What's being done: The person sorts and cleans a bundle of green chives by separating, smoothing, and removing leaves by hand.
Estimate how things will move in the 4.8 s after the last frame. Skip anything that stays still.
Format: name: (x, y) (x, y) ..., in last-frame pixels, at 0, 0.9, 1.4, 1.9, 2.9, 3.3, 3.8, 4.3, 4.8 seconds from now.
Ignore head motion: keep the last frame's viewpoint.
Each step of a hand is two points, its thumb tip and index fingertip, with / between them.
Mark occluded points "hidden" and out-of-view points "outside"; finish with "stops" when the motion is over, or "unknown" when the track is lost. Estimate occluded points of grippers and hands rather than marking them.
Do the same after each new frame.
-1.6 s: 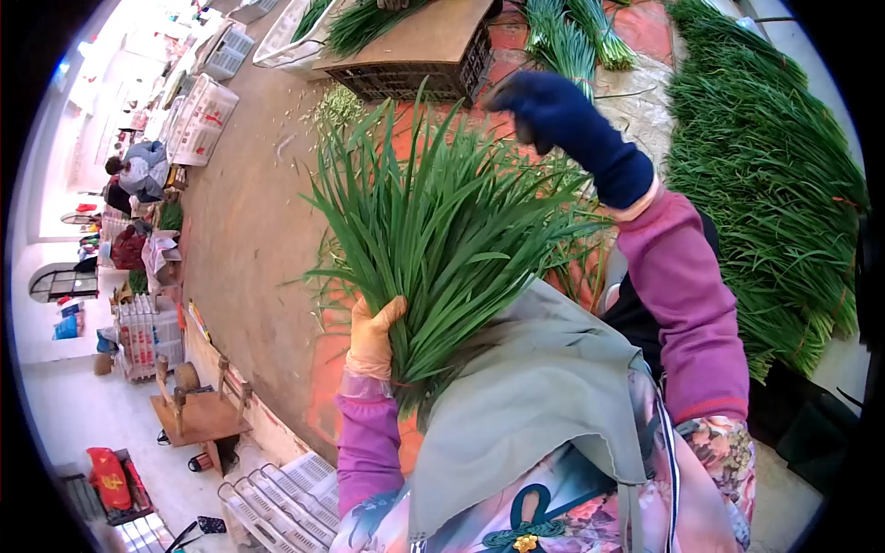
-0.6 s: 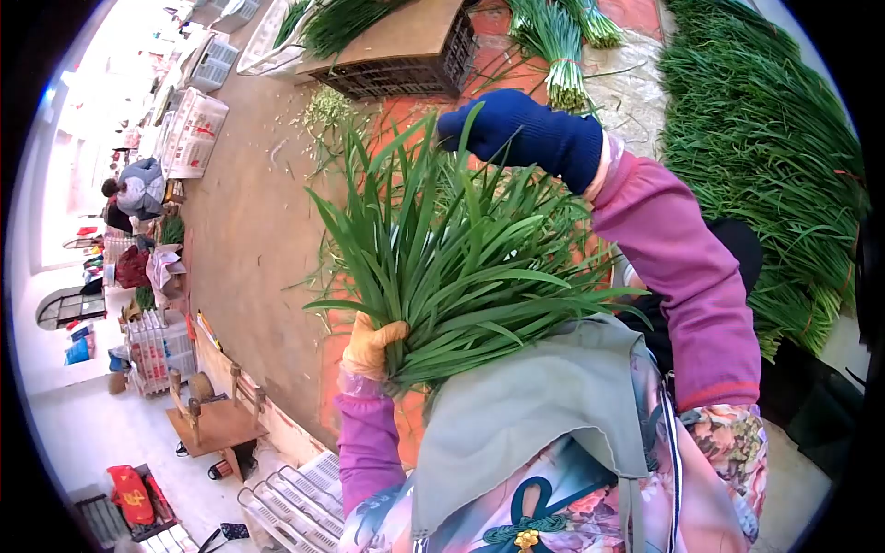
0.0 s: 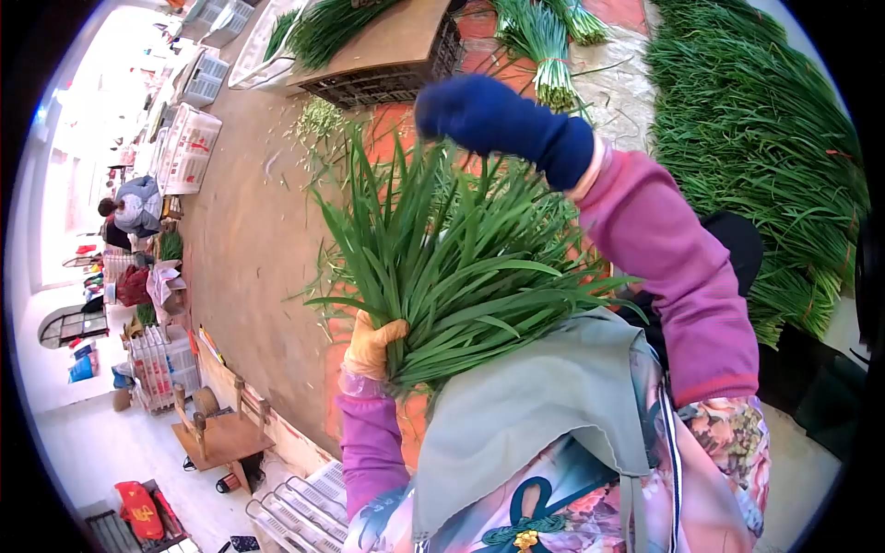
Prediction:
banded bundle of green chives: (431, 283) (423, 267) (395, 257) (383, 265) (398, 261) (382, 276) (383, 256) (382, 249) (369, 254)
left hand: (401, 324)/(402, 304) (402, 307)/(353, 262) (388, 282)/(368, 251) (351, 274)/(352, 271) (410, 340)/(356, 291) (374, 302)/(372, 280) (361, 267)/(367, 264) (362, 271)/(369, 265) (341, 260)/(364, 257)
right hand: (424, 127)/(405, 115) (560, 173)/(554, 137) (523, 258)/(503, 235) (457, 300)/(429, 284) (525, 219)/(507, 170) (541, 252)/(533, 202) (506, 282)/(489, 254) (437, 180)/(401, 136) (523, 306)/(516, 293)

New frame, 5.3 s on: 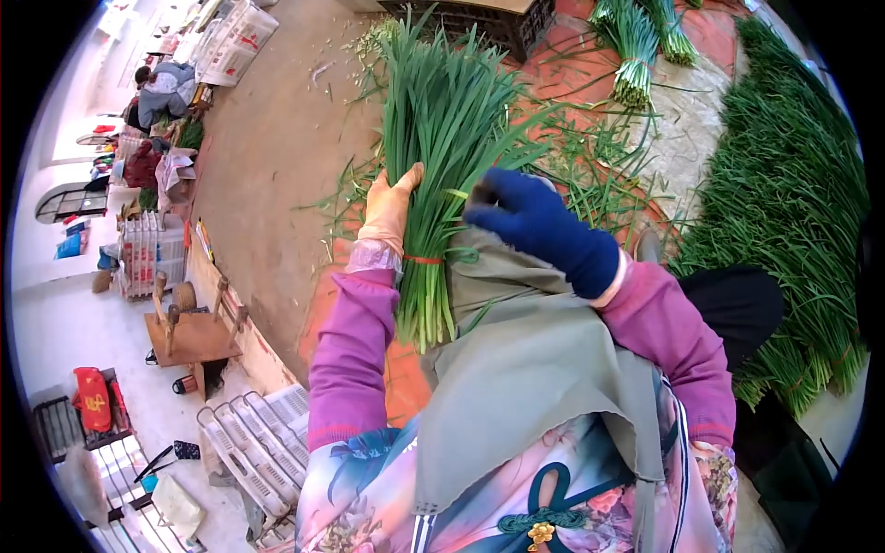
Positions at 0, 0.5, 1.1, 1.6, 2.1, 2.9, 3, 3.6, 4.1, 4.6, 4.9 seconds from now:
banded bundle of green chives: (433, 173) (436, 172) (434, 178) (435, 172) (442, 175) (451, 179) (450, 178) (454, 182) (471, 183) (477, 184) (477, 176)
left hand: (418, 165)/(409, 163) (421, 170)/(411, 167) (417, 166)/(412, 166) (417, 184)/(417, 171) (416, 204)/(412, 184) (405, 251)/(405, 202) (407, 252)/(404, 203) (408, 254)/(405, 208) (421, 247)/(417, 197) stops
right hand: (471, 218)/(477, 207) (443, 291)/(455, 283) (461, 275)/(473, 255) (458, 314)/(471, 290) (510, 138)/(527, 131) (563, 110)/(528, 80) (554, 118)/(524, 102) (556, 135)/(535, 106) (577, 138)/(579, 130) (647, 112)/(644, 57) (599, 164)/(586, 133)

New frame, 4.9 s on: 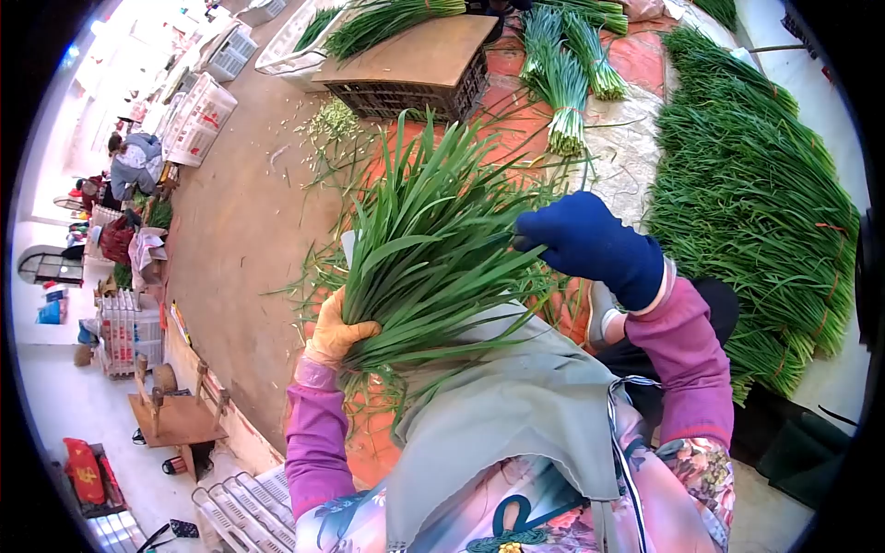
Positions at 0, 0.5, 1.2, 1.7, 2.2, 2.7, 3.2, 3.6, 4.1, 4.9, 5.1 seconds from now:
banded bundle of green chives: (422, 263) (422, 269) (417, 260) (404, 258) (396, 253) (388, 258) (427, 285) (438, 294) (448, 296) (453, 297) (455, 301)
left hand: (379, 329)/(373, 284) (382, 329)/(376, 284) (382, 324)/(379, 281) (374, 301)/(376, 279) (345, 268)/(354, 266) (356, 288)/(361, 277) (388, 319)/(388, 309) (394, 319)/(396, 311) (397, 328)/(401, 310) (402, 331)/(405, 314) (405, 329)/(408, 313)
right hand: (523, 240)/(507, 214) (439, 206)/(442, 186) (488, 244)/(476, 212) (489, 203)/(478, 218) (446, 312)/(416, 295) (433, 323)/(407, 279) (462, 172)/(459, 142) (452, 197)/(441, 159) (464, 142)/(439, 84) (430, 200)/(422, 194) (446, 178)/(446, 174)

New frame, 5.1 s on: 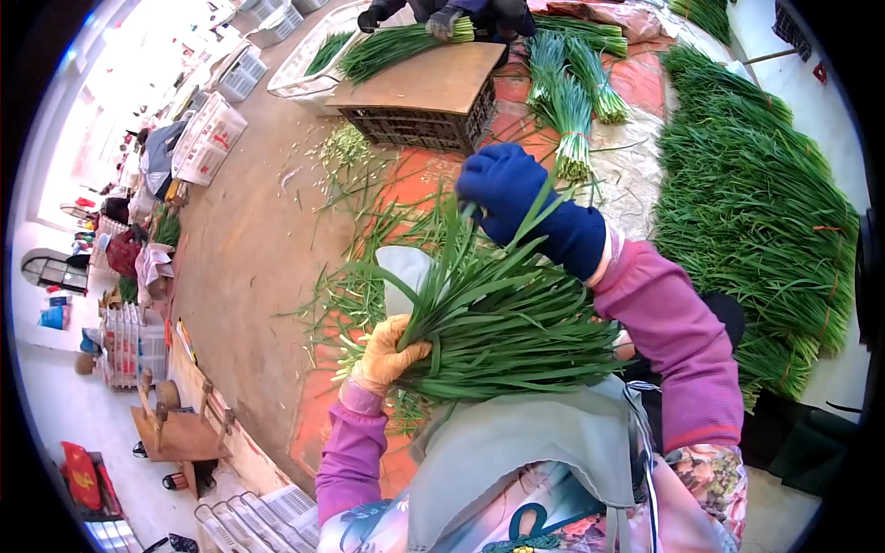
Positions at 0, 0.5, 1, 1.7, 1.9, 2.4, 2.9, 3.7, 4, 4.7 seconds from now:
banded bundle of green chives: (477, 321) (412, 293) (423, 269) (410, 278) (409, 275) (419, 280) (425, 281) (431, 282) (426, 286) (440, 302)
left hand: (428, 348)/(431, 333) (401, 350)/(350, 277) (414, 299)/(370, 252) (374, 288)/(373, 282) (377, 290)/(379, 280) (396, 301)/(396, 285) (394, 303)/(395, 289) (400, 303)/(400, 286) (382, 305)/(385, 295) (387, 331)/(386, 316)
right hand: (472, 202)/(471, 198) (626, 171)/(605, 166) (515, 311)/(512, 294) (469, 324)/(439, 307) (466, 323)/(447, 299) (484, 237)/(507, 217) (531, 196)/(519, 205) (499, 261)/(506, 251) (626, 185)/(592, 201) (652, 203)/(634, 209)

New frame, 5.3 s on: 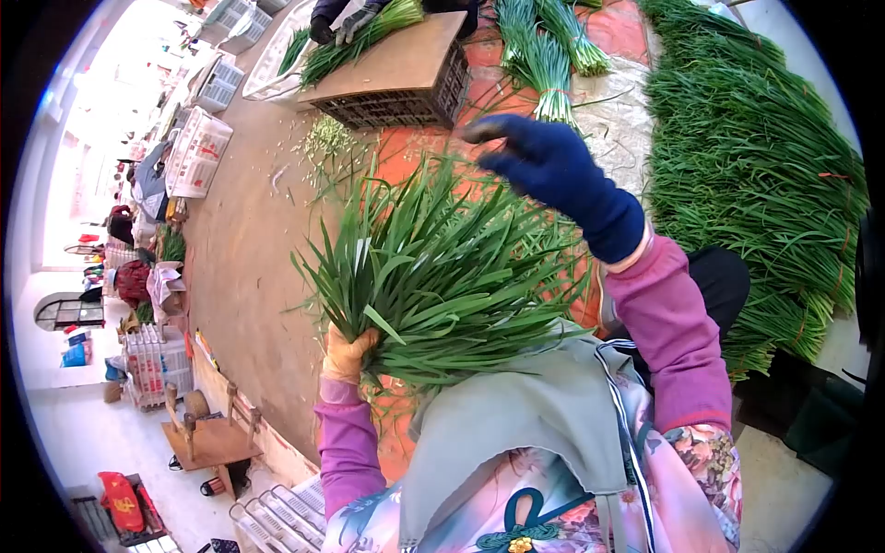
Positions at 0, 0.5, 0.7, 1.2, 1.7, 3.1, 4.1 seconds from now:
banded bundle of green chives: (415, 290) (413, 295) (406, 299) (416, 300) (385, 276) (417, 268) (418, 261)
left hand: (370, 332)/(368, 318) (372, 331)/(370, 320) (371, 328)/(368, 317) (372, 334)/(366, 313) (357, 291)/(362, 282) (386, 268)/(387, 260) (405, 347)/(360, 301)
right hand: (483, 153)/(468, 131) (506, 76)/(476, 102) (426, 214)/(422, 189) (453, 165)/(447, 151) (439, 200)/(440, 171) (475, 264)/(490, 250) (460, 307)/(449, 291)

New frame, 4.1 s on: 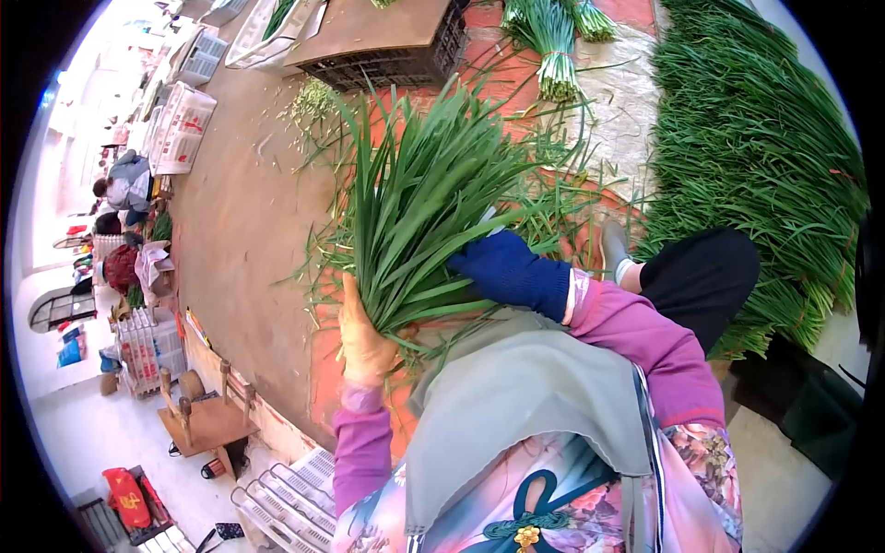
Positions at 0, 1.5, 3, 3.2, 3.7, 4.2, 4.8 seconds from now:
banded bundle of green chives: (415, 228) (396, 210) (407, 225) (417, 223) (400, 203) (385, 226) (414, 234)
left hand: (402, 321)/(353, 274) (375, 243)/(379, 232) (367, 245)/(369, 235) (409, 282)/(362, 218) (381, 242)/(380, 224) (348, 242)/(351, 231) (398, 337)/(360, 254)
right hand: (462, 278)/(449, 260) (441, 239)/(398, 217) (482, 265)/(459, 243) (503, 268)/(481, 249) (433, 259)/(390, 236) (465, 295)/(422, 274) (486, 282)/(449, 254)

